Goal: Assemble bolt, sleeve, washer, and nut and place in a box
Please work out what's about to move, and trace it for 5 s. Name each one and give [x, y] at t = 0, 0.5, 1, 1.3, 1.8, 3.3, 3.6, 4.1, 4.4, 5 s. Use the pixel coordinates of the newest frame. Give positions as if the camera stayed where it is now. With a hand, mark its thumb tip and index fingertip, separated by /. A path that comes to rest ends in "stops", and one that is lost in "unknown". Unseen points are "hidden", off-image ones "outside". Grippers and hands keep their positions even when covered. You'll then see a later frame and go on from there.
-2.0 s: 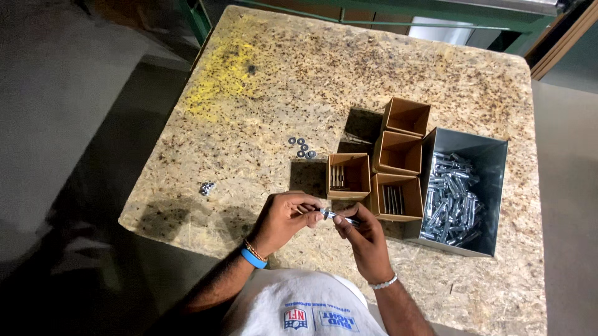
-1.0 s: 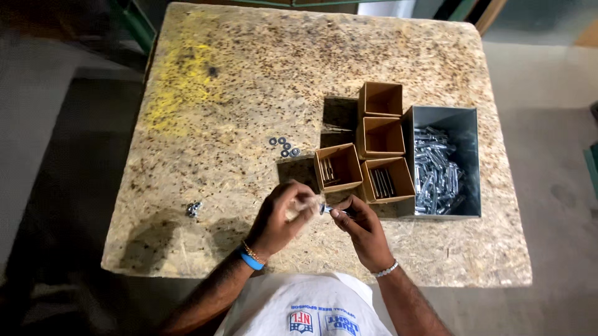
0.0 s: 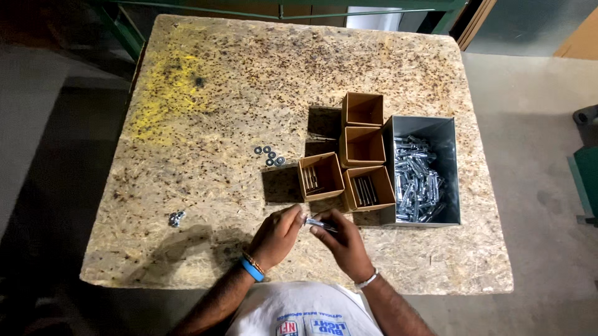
steel bolt with sleeve and washer: [320, 224] [408, 186] hidden hidden hidden hidden hidden hidden hidden hidden
steel bolt: hidden hidden hidden hidden [377, 167] [334, 202] [325, 206] [302, 217] [310, 215] [318, 212]
steel sleeve: hidden hidden hidden hidden hidden [292, 203] [284, 213] [297, 216] [308, 214] [314, 209]
steel washer: [270, 162] [270, 162] [270, 162] [270, 162] [270, 162] [270, 162] [270, 162] [270, 162] [270, 162] [297, 195]
left hand: [303, 214]/[297, 225] [299, 218]/[297, 230] [280, 218]/[274, 231] [272, 221]/[265, 236] [305, 197]/[295, 199] [305, 208]/[304, 199] [296, 212]/[293, 204] [289, 187]/[280, 183] [276, 164]/[266, 156] [296, 195]/[296, 194]
right hand: [312, 230]/[316, 224] [405, 193]/[407, 191] [360, 186]/[362, 191] [366, 182]/[363, 184] [373, 174]/[377, 168] [331, 200]/[329, 202] [310, 205]/[313, 207] [308, 211]/[306, 217] [318, 212]/[317, 217] [319, 209]/[324, 216]

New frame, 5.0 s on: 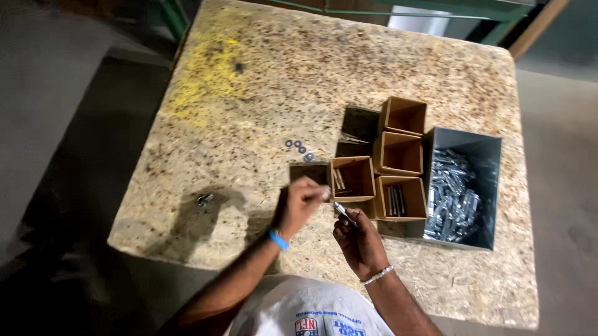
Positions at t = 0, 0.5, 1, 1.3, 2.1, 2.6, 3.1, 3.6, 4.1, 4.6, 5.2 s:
steel bolt: [347, 216] [320, 215] [326, 224] [330, 224] [332, 234] [343, 234] [344, 233] [343, 231] [343, 230] [348, 249] [465, 194]
steel sleeve: [343, 212] [319, 214] [324, 223] [329, 223] [327, 233] [334, 232] [335, 232] [333, 230] [334, 228] [340, 245] hidden
steel washer: [328, 195] [311, 208] [317, 217] [323, 217] [320, 231] [327, 231] [327, 229] [326, 229] [327, 227] [333, 238] hidden
steel hex nut: hidden hidden hidden [200, 203] [315, 231] [325, 232] [326, 232] [322, 229] [324, 227] [330, 236] hidden
left hand: [326, 196]/[327, 194] [254, 211]/[257, 206] [202, 206]/[201, 207] [207, 201]/[201, 205] [321, 238]/[316, 220] [328, 236]/[327, 228] [328, 238]/[327, 213] [316, 229]/[314, 225] [304, 240]/[322, 220] [332, 232]/[321, 238] [330, 230]/[325, 229]
right hand: [348, 213]/[353, 221] [322, 213]/[328, 218] [327, 222]/[335, 228] [334, 222]/[340, 229] [337, 233]/[340, 239] [344, 233]/[348, 238] [344, 232]/[349, 238] [342, 230]/[347, 237] [342, 229]/[346, 235] [335, 249]/[331, 247] [455, 195]/[456, 198]

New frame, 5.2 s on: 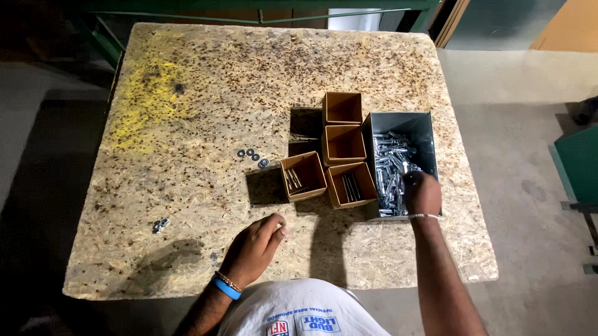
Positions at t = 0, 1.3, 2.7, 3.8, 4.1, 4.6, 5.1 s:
steel bolt: hidden [365, 171] [298, 210] [308, 221] [300, 215] [280, 223] [282, 227]
steel sleeve: hidden hidden [267, 211] [304, 217] [297, 213] [277, 221] [280, 226]
steel washer: [241, 153] [241, 153] [241, 153] [240, 153] [275, 185] [271, 216] [274, 219]
left hand: [285, 229]/[282, 229] [303, 184]/[306, 191] [276, 214]/[277, 205] [243, 160]/[239, 156] [274, 186]/[273, 188] [229, 228]/[219, 217] [160, 232]/[158, 233]
right hand: [401, 173]/[403, 176] [358, 181]/[361, 174] [305, 207]/[303, 209] [308, 217]/[305, 219] [300, 211]/[300, 213] [277, 217]/[281, 221] [279, 222]/[284, 225]

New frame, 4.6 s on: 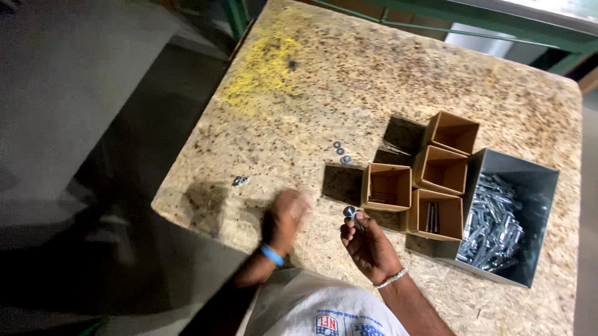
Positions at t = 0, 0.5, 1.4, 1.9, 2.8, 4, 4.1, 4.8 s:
steel bolt: [357, 222] [360, 227] [363, 236] [366, 230] [371, 231] hidden hidden hidden
steel sleeve: [355, 219] [359, 225] [357, 234] [361, 228] [366, 228] hidden hidden hidden
steel washer: [349, 212] [353, 216] [352, 232] [353, 226] [359, 224] hidden hidden hidden
steel hex nut: hidden [233, 186] [350, 231] [355, 226] [356, 223] hidden hidden hidden
left hand: [303, 207]/[299, 193] [236, 186]/[235, 186] [348, 238]/[353, 227] [354, 228]/[354, 218] [332, 225]/[355, 218] [354, 236]/[349, 233] [356, 236]/[348, 235] [349, 227]/[340, 232]
right hand: [356, 216]/[359, 220] [359, 221]/[362, 226] [362, 235]/[363, 238] [364, 229]/[364, 231] [366, 232]/[367, 230] [482, 224]/[478, 203] [441, 214]/[441, 223] [429, 207]/[427, 208]

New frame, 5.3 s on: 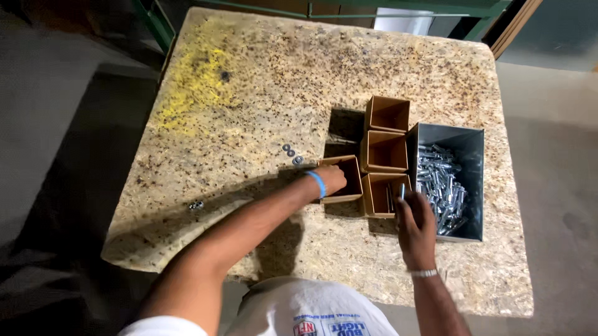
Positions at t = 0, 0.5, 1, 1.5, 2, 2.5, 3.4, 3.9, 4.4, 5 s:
steel bolt: [403, 192] [400, 219] [371, 207] [332, 216] [322, 221] [340, 229] [298, 223] [287, 222] [279, 220] [310, 247]
steel sleeve: hidden hidden [327, 190] [300, 214] [319, 219] [337, 227] [295, 221] [285, 221] [277, 218] [306, 246]
steel washer: [286, 147] [286, 147] [286, 147] [286, 147] [286, 147] [286, 149] [286, 217] [281, 215] [273, 214] [301, 245]
steel hex nut: hidden hidden hidden hidden hidden hidden hidden [190, 210] [205, 216] [290, 248]
left hand: [333, 185]/[330, 190] [339, 181]/[341, 183] [334, 195]/[335, 189] [312, 219]/[311, 209] [286, 166]/[286, 163] [276, 150]/[283, 148] [286, 234]/[283, 221] [191, 216]/[187, 215] [212, 216]/[210, 210] [289, 248]/[292, 242]
right hand: [402, 202]/[398, 200] [400, 218]/[398, 215] [376, 210]/[373, 202] [323, 213]/[324, 212] [325, 217]/[324, 220] [344, 225]/[344, 227] [298, 219]/[293, 219] [287, 217]/[287, 224] [283, 216]/[286, 219] [312, 243]/[313, 248]

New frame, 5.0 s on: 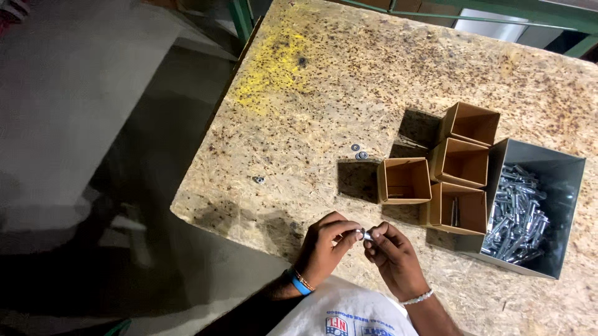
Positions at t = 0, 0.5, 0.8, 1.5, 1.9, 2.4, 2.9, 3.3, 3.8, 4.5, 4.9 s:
steel bolt: [372, 238] [388, 243] [395, 244] [394, 239] [396, 235] [401, 251] [537, 207] hidden hidden hidden hidden
steel sleeve: [368, 236] [384, 240] [390, 241] [389, 236] [392, 233] [392, 245] [537, 202] hidden hidden hidden hidden
steel washer: [363, 234] [381, 238] [388, 240] [387, 235] [390, 231] [389, 239] hidden hidden hidden hidden hidden
steel hex nut: [359, 233] [378, 239] [386, 240] [383, 234] [382, 229] [381, 237] hidden hidden hidden hidden hidden
steel bolt: hidden hidden hidden hidden hidden hidden hidden hidden hidden [484, 209] [486, 229]
left hand: [359, 233]/[361, 229] [383, 248]/[387, 231] [372, 243]/[393, 243] [386, 231]/[379, 230] [357, 234]/[381, 229] [382, 236]/[375, 240] [377, 231]/[371, 225] [372, 230]/[364, 228] [371, 229]/[361, 232] [400, 180]/[395, 185] [391, 184]/[391, 184]
right hand: [375, 234]/[375, 239] [393, 239]/[390, 243] [397, 238]/[395, 242] [397, 236]/[397, 240] [399, 233]/[400, 237] [388, 248]/[387, 242] [529, 205]/[534, 208] [455, 210]/[459, 216] [450, 200]/[444, 202] [490, 221]/[483, 216] [491, 242]/[480, 239]

